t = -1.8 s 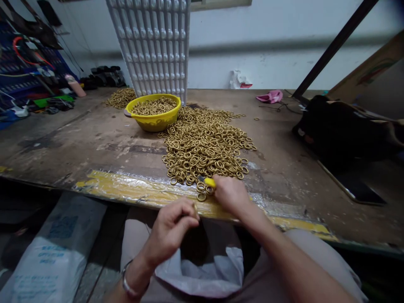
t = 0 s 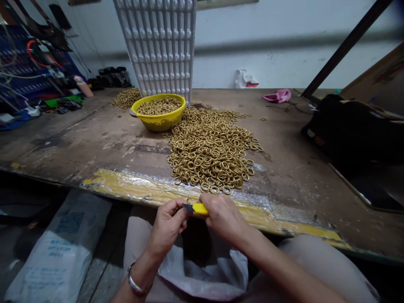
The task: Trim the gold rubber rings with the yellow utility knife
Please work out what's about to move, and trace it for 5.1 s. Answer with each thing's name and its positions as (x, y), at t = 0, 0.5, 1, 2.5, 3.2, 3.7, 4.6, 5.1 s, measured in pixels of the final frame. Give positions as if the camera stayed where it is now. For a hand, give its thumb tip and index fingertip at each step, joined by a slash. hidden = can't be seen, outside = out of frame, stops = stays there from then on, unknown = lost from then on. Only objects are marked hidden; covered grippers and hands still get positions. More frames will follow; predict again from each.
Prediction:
yellow utility knife: (198, 209) (205, 191) (214, 194) (199, 195) (207, 195) (196, 207) (213, 188) (211, 188)
gold rubber ring: (189, 203) (197, 224) hidden hidden hidden hidden hidden hidden
gold rubber ring: hidden hidden hidden hidden (191, 205) (187, 203) (185, 211) hidden
handful of gold rubber rings: hidden hidden hidden hidden (181, 224) (180, 225) (178, 226) (186, 231)
left hand: (190, 206)/(189, 210) (199, 226)/(195, 236) (197, 205)/(192, 200) (177, 209)/(176, 210) (189, 205)/(191, 210) (188, 207)/(187, 213) (186, 210)/(190, 206) (198, 211)/(200, 213)
right hand: (206, 209)/(203, 210) (216, 192)/(212, 191) (197, 197)/(203, 202) (210, 196)/(207, 195) (195, 198)/(202, 207) (205, 210)/(201, 210) (216, 192)/(218, 193) (219, 191)/(219, 191)

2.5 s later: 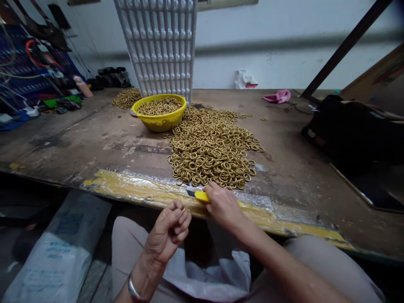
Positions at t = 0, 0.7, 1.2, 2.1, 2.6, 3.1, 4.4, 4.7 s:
yellow utility knife: (201, 196) (210, 196) (198, 209) (214, 189) (213, 189) (220, 185) (200, 210) (232, 173)
gold rubber ring: hidden (193, 206) (189, 204) (187, 213) hidden hidden hidden hidden
gold rubber ring: hidden hidden hidden hidden hidden (201, 193) (190, 204) (202, 222)
handful of gold rubber rings: hidden (184, 226) (182, 227) (180, 228) (189, 232) (190, 226) (179, 215) (186, 232)
left hand: (180, 211)/(179, 212) (191, 207)/(194, 211) (190, 209)/(189, 215) (188, 212)/(192, 208) (200, 212)/(202, 214) (199, 205)/(198, 201) (193, 209)/(191, 215) (201, 228)/(199, 240)
right hand: (212, 197)/(208, 196) (198, 200)/(204, 209) (207, 211)/(203, 211) (218, 193)/(220, 194) (220, 192)/(220, 192) (205, 191)/(209, 195) (207, 206)/(204, 207) (230, 180)/(230, 182)

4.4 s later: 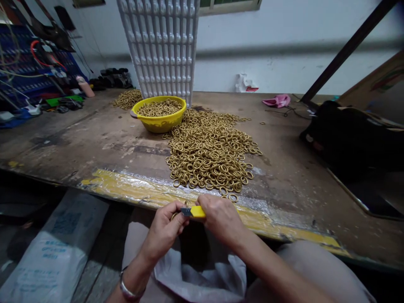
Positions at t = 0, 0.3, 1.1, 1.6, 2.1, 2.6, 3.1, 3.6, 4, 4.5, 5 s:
yellow utility knife: (196, 212) (229, 175) (216, 196) (204, 206) (201, 209) (220, 194) (213, 198) (212, 204) (216, 199) (212, 200) (196, 212)
gold rubber ring: (186, 205) (197, 223) hidden hidden hidden hidden hidden hidden hidden hidden hidden
gold rubber ring: hidden hidden (197, 199) (190, 204) (188, 203) (186, 213) hidden hidden hidden hidden hidden
gold rubber ring: hidden hidden hidden hidden hidden hidden (204, 217) (207, 225) (196, 211) (195, 209) (188, 204)
handful of gold rubber rings: (175, 216) (180, 233) (185, 223) (179, 223) (176, 212) (175, 232) (183, 222) (181, 219) (180, 217) (180, 221) (176, 215)
left hand: (188, 210)/(187, 217) (196, 230)/(193, 242) (193, 202)/(197, 201) (190, 206)/(191, 210) (190, 209)/(191, 217) (185, 215)/(187, 213) (198, 219)/(200, 212) (203, 231)/(211, 231) (195, 215)/(194, 220) (194, 216)/(195, 219) (189, 209)/(188, 216)
right hand: (203, 207)/(200, 209) (227, 182)/(227, 185) (200, 192)/(203, 197) (208, 210)/(206, 213) (214, 206)/(209, 206) (221, 199)/(227, 200) (209, 215)/(217, 219) (207, 220)/(212, 219) (200, 211)/(197, 211) (201, 207)/(203, 214) (207, 212)/(202, 213)

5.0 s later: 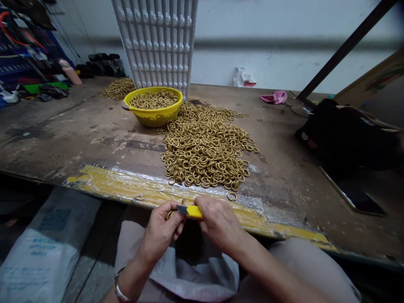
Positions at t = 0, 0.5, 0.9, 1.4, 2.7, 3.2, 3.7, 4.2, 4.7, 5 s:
yellow utility knife: (192, 211) (228, 179) (228, 192) (226, 205) (216, 193) (202, 185) (219, 183) (206, 195) (196, 199) (207, 186)
gold rubber ring: (183, 204) (194, 231) hidden hidden hidden hidden hidden hidden hidden hidden
gold rubber ring: (232, 197) (223, 203) (216, 207) (207, 214) (202, 227) hidden hidden hidden hidden hidden
gold rubber ring: hidden hidden hidden hidden hidden hidden (202, 185) (192, 194) (185, 196) hidden
handful of gold rubber rings: (170, 215) (173, 244) (184, 237) (191, 234) (190, 244) hidden hidden hidden hidden hidden
left hand: (185, 210)/(184, 216) (188, 240)/(183, 253) (193, 219)/(199, 218) (203, 213)/(208, 215) (205, 237)/(201, 241) (195, 234)/(198, 231) (192, 191)/(193, 189) (193, 198)/(194, 203) (190, 210)/(186, 224) (188, 218)/(184, 232)
right hand: (203, 211)/(198, 212) (225, 186)/(225, 189) (230, 196)/(234, 197) (214, 210)/(219, 217) (224, 197)/(217, 196) (211, 190)/(209, 188) (203, 182)/(206, 187) (198, 197)/(200, 204) (209, 199)/(203, 198) (210, 188)/(210, 190)

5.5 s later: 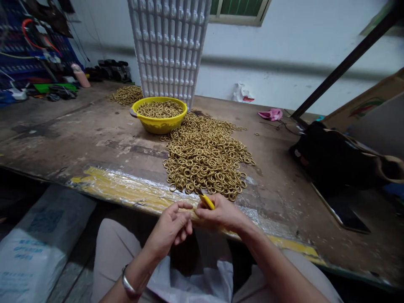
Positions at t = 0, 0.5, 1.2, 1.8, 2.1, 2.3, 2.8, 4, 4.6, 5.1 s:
yellow utility knife: (208, 202) (211, 203) (195, 217) (199, 190) (205, 191) (204, 197) (192, 213) (207, 200) (192, 216) (201, 198)
gold rubber ring: (193, 212) (194, 214) (188, 208) (180, 215) hidden hidden hidden hidden hidden hidden
gold rubber ring: hidden hidden hidden hidden (194, 197) (187, 204) (184, 207) hidden hidden hidden
gold rubber ring: hidden hidden hidden hidden hidden hidden hidden (187, 205) (186, 209) (187, 222)
handful of gold rubber rings: hidden hidden hidden hidden (170, 223) hidden hidden (173, 228) (170, 230) (168, 232)
left hand: (190, 211)/(190, 211) (194, 215)/(192, 220) (190, 212)/(188, 217) (179, 215)/(176, 225) (176, 207)/(179, 209) (183, 205)/(182, 206) (185, 211)/(184, 216) (181, 207)/(183, 209) (185, 214)/(184, 217) (187, 226)/(180, 237)
right hand: (198, 212)/(202, 218) (197, 213)/(198, 214) (202, 219)/(196, 216) (209, 193)/(199, 186) (199, 194)/(195, 196) (192, 202)/(189, 202) (193, 216)/(190, 212) (191, 203)/(191, 206) (201, 218)/(192, 212) (209, 204)/(203, 203)

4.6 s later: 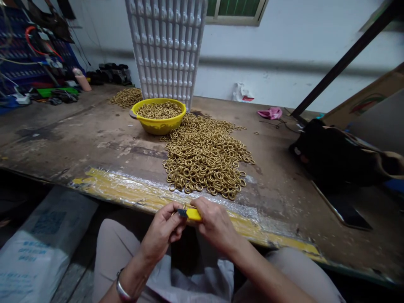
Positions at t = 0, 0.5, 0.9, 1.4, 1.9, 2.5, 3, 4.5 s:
yellow utility knife: (192, 215) (201, 197) (199, 192) (200, 193) (206, 203) (193, 219) (192, 212) (198, 209)
gold rubber ring: (185, 207) (186, 220) (174, 220) hidden hidden hidden hidden hidden
handful of gold rubber rings: (170, 228) (168, 230) (166, 232) (174, 233) (178, 232) (169, 220) hidden hidden
left hand: (184, 212)/(183, 215) (185, 223)/(179, 234) (175, 213)/(181, 213) (185, 212)/(187, 211) (188, 216)/(189, 220) (184, 214)/(184, 218) (187, 219)/(187, 227) (189, 206)/(188, 211)
right hand: (201, 216)/(191, 211) (208, 202)/(203, 202) (208, 197)/(202, 195) (206, 199)/(203, 199) (190, 210)/(194, 218) (199, 220)/(193, 218) (205, 201)/(201, 203) (206, 212)/(199, 211)

